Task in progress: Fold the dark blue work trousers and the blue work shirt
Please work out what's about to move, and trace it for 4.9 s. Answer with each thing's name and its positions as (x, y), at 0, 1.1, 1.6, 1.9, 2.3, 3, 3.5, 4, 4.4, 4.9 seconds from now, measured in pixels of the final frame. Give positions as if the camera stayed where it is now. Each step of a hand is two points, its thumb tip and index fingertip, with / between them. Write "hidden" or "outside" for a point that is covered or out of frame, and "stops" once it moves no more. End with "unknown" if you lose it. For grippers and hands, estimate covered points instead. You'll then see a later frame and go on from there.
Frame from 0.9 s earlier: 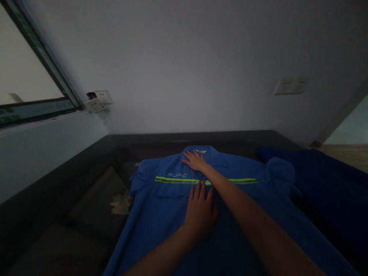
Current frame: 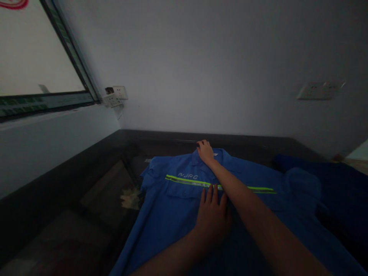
blue work shirt with neon stripe: (219, 234) (213, 234) (205, 231) (205, 231) (204, 231) (204, 230) (202, 232) (211, 236) (220, 240) (219, 233)
left hand: (231, 210)/(227, 191) (193, 175)/(197, 169) (152, 169)/(148, 173) unknown
right hand: (199, 147)/(197, 143) (198, 172)/(196, 164) (195, 172)/(197, 164) (194, 175)/(195, 166) (194, 175)/(195, 166) (193, 176)/(195, 167) (194, 175)/(195, 166) (194, 176)/(195, 167) (226, 168)/(223, 165) (329, 214)/(321, 196)

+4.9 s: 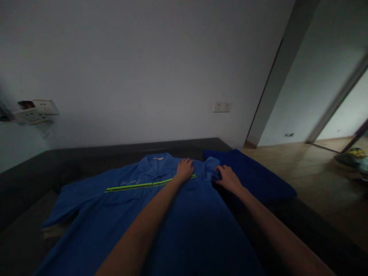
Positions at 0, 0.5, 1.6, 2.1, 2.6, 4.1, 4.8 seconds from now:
left hand: (191, 167)/(192, 162) (195, 168)/(195, 162) (199, 168)/(198, 162) (197, 167)/(197, 162) (198, 167)/(198, 162) (184, 165)/(184, 163) (198, 162)/(196, 162)
right hand: (219, 180)/(216, 171) (224, 167)/(215, 165) (223, 159)/(223, 158) (217, 164)/(223, 166) (217, 165)/(218, 164) (207, 177)/(202, 169) (212, 186)/(207, 186)

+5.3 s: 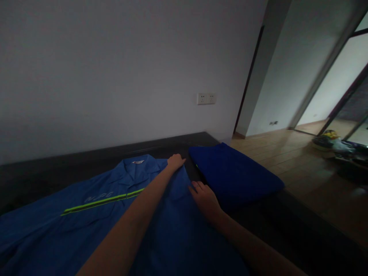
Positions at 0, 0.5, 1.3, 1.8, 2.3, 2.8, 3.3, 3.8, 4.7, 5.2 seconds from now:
blue work shirt with neon stripe: (139, 232) (139, 230) (137, 233) (137, 233) (136, 234) (135, 235) (135, 236) (134, 235) (133, 241) (131, 238)
left hand: (185, 159)/(180, 160) (183, 158)/(183, 156) (188, 169)/(187, 163) (185, 158)/(180, 160) (183, 158)/(181, 161) (175, 157)/(171, 159) (168, 164)/(167, 165) (165, 168)/(165, 166) (183, 186)/(187, 180) (198, 209)/(201, 190)
right hand: (195, 192)/(189, 187) (194, 194)/(187, 189) (190, 200)/(183, 194) (196, 191)/(191, 187) (197, 189)/(194, 190) (193, 191)/(188, 187) (186, 197)/(184, 196) (182, 187)/(182, 189) (191, 166)/(186, 162) (178, 167)/(175, 164)

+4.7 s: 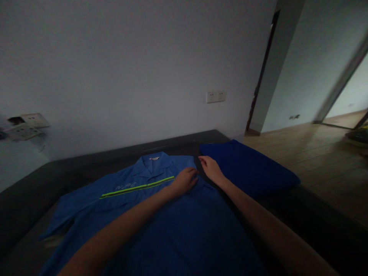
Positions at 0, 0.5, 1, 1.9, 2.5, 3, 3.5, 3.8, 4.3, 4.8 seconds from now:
left hand: (195, 179)/(199, 174) (210, 199)/(212, 183) (208, 199)/(212, 184) (207, 199)/(213, 186) (202, 192)/(204, 178) (201, 190)/(199, 179) (201, 191)/(202, 180) (201, 191)/(199, 178) (201, 191)/(200, 184) (176, 184)/(179, 177)
right hand: (202, 162)/(197, 158) (190, 163)/(187, 160) (192, 157)/(194, 157) (190, 160)/(192, 158) (193, 155)/(193, 156) (201, 173)/(203, 171) (192, 161)/(189, 159) (189, 162)/(189, 159) stops

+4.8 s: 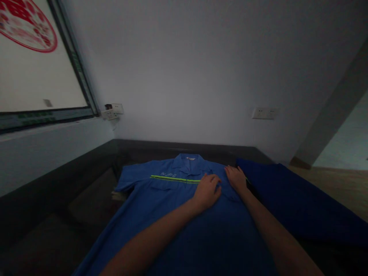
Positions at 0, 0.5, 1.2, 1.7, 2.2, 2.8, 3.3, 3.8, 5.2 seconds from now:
left hand: (219, 188)/(222, 183) (126, 173)/(125, 170) (133, 171)/(127, 172) (145, 160)/(144, 152) (158, 169)/(159, 164) (140, 186)/(142, 179) (136, 190)/(141, 185) (132, 192)/(135, 188) (145, 203)/(149, 190)
right hand: (226, 170)/(226, 168) (169, 171)/(171, 164) (141, 182)/(155, 168) (141, 183)/(153, 169) (160, 163)/(159, 161) (165, 170)/(164, 162) (168, 172)/(165, 166) (168, 173)/(165, 167) (150, 168)/(151, 163)

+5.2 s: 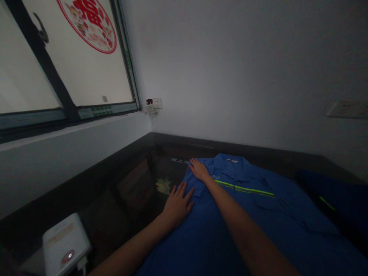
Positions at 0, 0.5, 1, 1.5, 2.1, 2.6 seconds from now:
blue work shirt with neon stripe: (225, 226) (225, 226) (225, 226) (225, 226) (225, 226) (229, 237)
left hand: (193, 203)/(194, 189) (194, 207)/(203, 194) (194, 209)/(202, 194) (179, 212)/(187, 199) (133, 252)/(139, 246) outside
right hand: (190, 166)/(190, 160) (194, 170)/(192, 165) (193, 172)/(192, 166) (193, 173)/(192, 167) (196, 170)/(195, 170) (186, 172)/(185, 170)

